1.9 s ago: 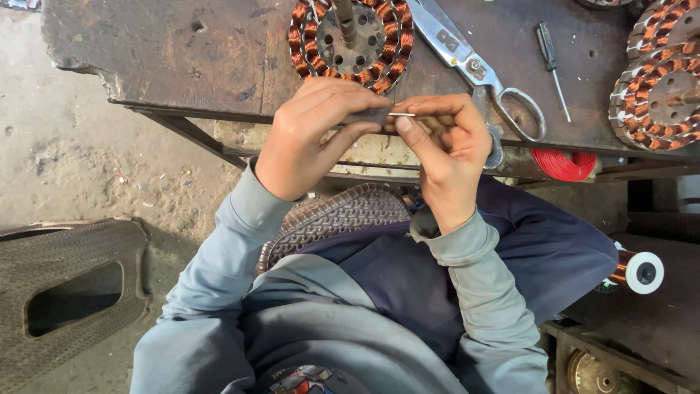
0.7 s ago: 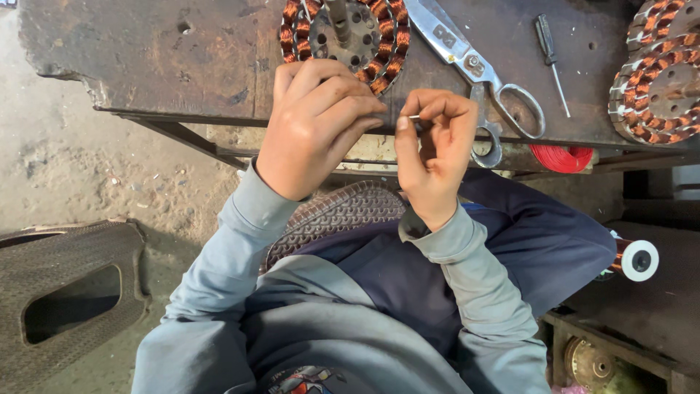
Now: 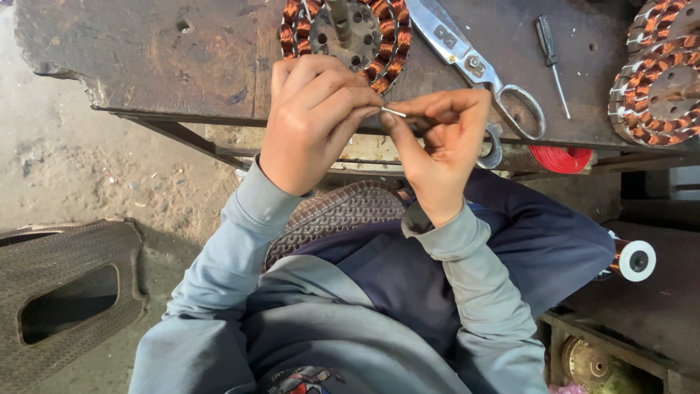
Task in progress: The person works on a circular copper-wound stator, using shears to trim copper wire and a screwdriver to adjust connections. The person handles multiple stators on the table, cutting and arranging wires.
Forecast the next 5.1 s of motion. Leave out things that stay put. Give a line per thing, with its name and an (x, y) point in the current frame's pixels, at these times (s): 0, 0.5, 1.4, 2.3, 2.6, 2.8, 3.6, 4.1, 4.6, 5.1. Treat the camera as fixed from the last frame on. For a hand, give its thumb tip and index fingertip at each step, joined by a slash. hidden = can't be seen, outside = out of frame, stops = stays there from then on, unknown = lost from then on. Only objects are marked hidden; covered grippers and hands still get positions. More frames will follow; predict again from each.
small white insulating sleeve: (394, 112) hidden hidden (348, 112) stops
left hand: (371, 110)/(371, 96) (366, 109)/(367, 96) (363, 112)/(362, 96) (333, 124)/(326, 102) (354, 143)/(375, 138) (351, 145)/(371, 138) (353, 149)/(365, 145) (360, 162)/(355, 151) (351, 155)/(355, 149) (354, 158)/(359, 150)
right hand: (390, 118)/(436, 109) (377, 116)/(395, 107) (382, 126)/(394, 120) (375, 131)/(379, 125) (375, 145)/(371, 143) (373, 148)/(371, 147) (366, 165)/(369, 161) (368, 148)/(366, 143) (366, 158)/(355, 161) (359, 167)/(348, 166)

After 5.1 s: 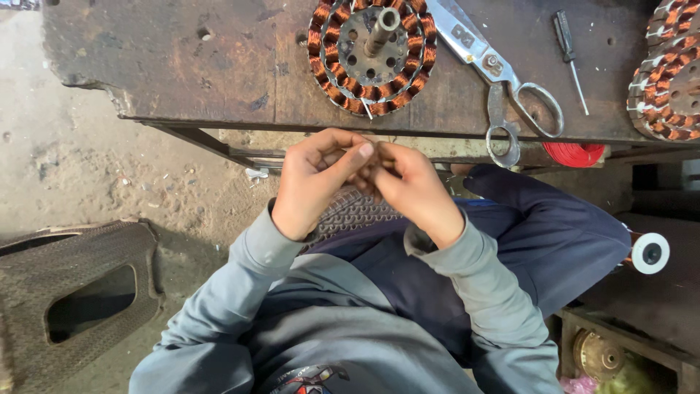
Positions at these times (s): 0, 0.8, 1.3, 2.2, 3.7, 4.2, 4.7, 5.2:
left hand: (365, 151)/(369, 142) (360, 149)/(367, 143) (359, 146)/(352, 137) (370, 147)/(370, 134) (359, 141)/(353, 129) (360, 130)/(362, 121) (362, 151)/(358, 136) (350, 137)/(341, 123)
right hand: (369, 161)/(358, 159) (380, 148)/(366, 149) (389, 132)/(381, 142) (377, 147)/(369, 156) (391, 133)/(382, 142) (397, 125)/(389, 134) (380, 124)/(370, 121) (381, 123)/(376, 125)

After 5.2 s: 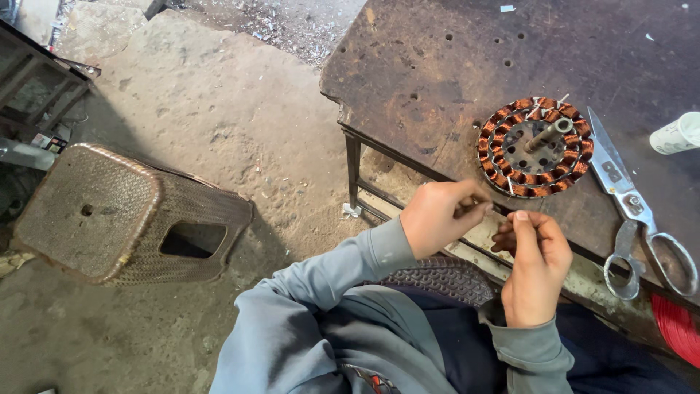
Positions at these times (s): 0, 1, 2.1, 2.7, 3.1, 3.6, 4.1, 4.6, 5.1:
left hand: (493, 213)/(489, 201) (496, 211)/(497, 198) (507, 213)/(513, 211) (487, 212)/(486, 204) (478, 213)/(481, 206) (445, 196)/(440, 189) (449, 210)/(447, 208) (464, 191)/(481, 180) (519, 195)/(534, 192)
right hand: (520, 217)/(513, 218) (520, 221)/(508, 222) (510, 224)/(500, 219) (515, 223)/(506, 223) (497, 221)/(489, 219) (483, 217)/(475, 217) (505, 225)/(503, 223) (507, 212)/(510, 211) (538, 221)/(550, 219)

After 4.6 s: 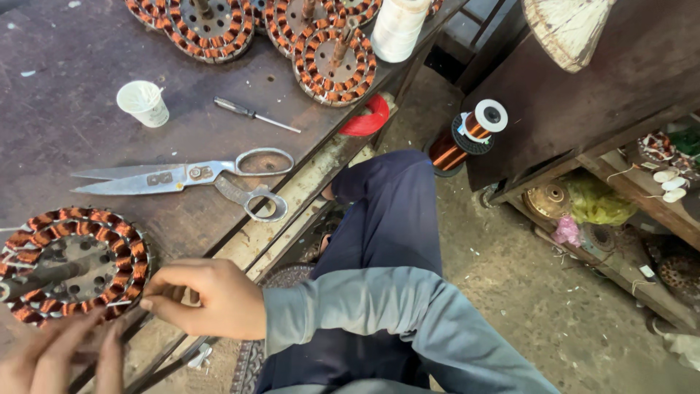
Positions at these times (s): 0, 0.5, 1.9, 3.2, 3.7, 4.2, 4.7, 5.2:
copper-wound stator with shaft: (74, 268) (75, 258) (56, 296) (56, 296) (65, 285) (66, 282) (72, 280) (76, 277)
large steel shears: (199, 173) (199, 173) (199, 173) (199, 173) (199, 173) (249, 173) (289, 236) (289, 246)
left hand: (132, 320)/(121, 301) (132, 291)/(125, 285) (140, 321)/(120, 319) (140, 323)/(122, 320) (144, 311)/(124, 308) (141, 306)/(121, 309) (129, 294)/(100, 298) (131, 294)/(108, 294)
right hand: (150, 308)/(154, 299) (157, 296)/(156, 285) (157, 293)/(163, 285) (143, 320)/(142, 315) (224, 229)/(216, 216) (295, 215)/(283, 191) (324, 274)/(328, 254) (325, 295)/(326, 264)

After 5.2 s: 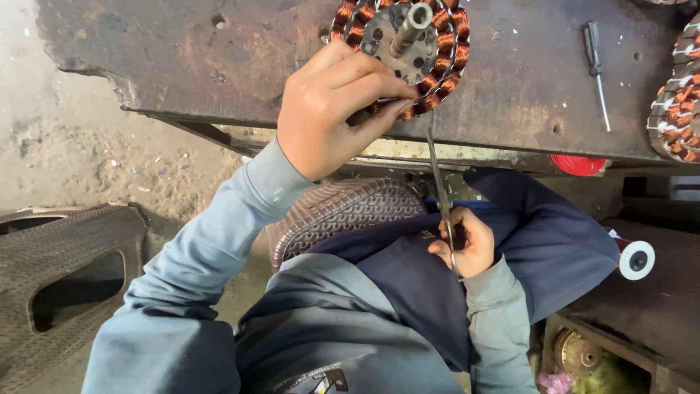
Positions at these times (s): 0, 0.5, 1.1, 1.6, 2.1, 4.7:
copper-wound stator with shaft: (398, 47) (404, 48) (403, 47) (401, 53) (400, 40) outside
large steel shears: (440, 186) (436, 183) (436, 184) (498, 159) (508, 110) (533, 69)
left hand: (399, 105)/(406, 91) (399, 113)/(410, 99) (396, 110)/(407, 97) (396, 98)/(411, 79) (387, 88)/(399, 64) outside
right hand: (429, 249)/(446, 229) (419, 234)/(442, 224) (418, 230)/(444, 230) (470, 196)/(490, 215) (480, 153)/(534, 130) (530, 194)/(528, 195)

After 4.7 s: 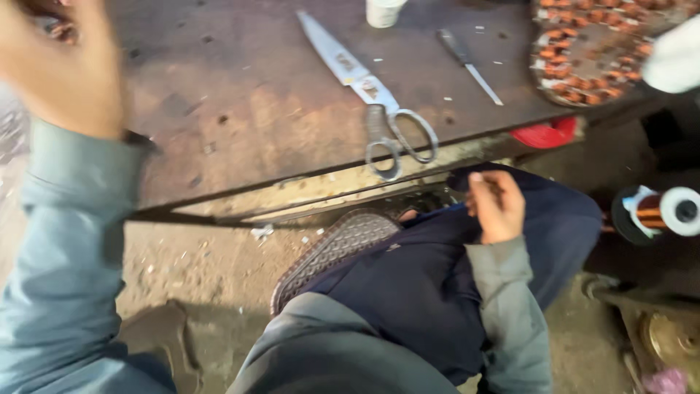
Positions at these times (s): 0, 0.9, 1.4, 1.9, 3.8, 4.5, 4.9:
copper-wound stator with shaft: outside outside outside (507, 16) (281, 120) (281, 120) (306, 106)
left hand: (146, 8)/outside (556, 56)/(573, 24) unknown
right hand: (475, 178)/(476, 179) (464, 178)/(463, 185) (464, 173)/(462, 181) (473, 174)/(468, 181) (446, 187)/(448, 188) (437, 191)/(440, 191) (445, 198)/(449, 200)

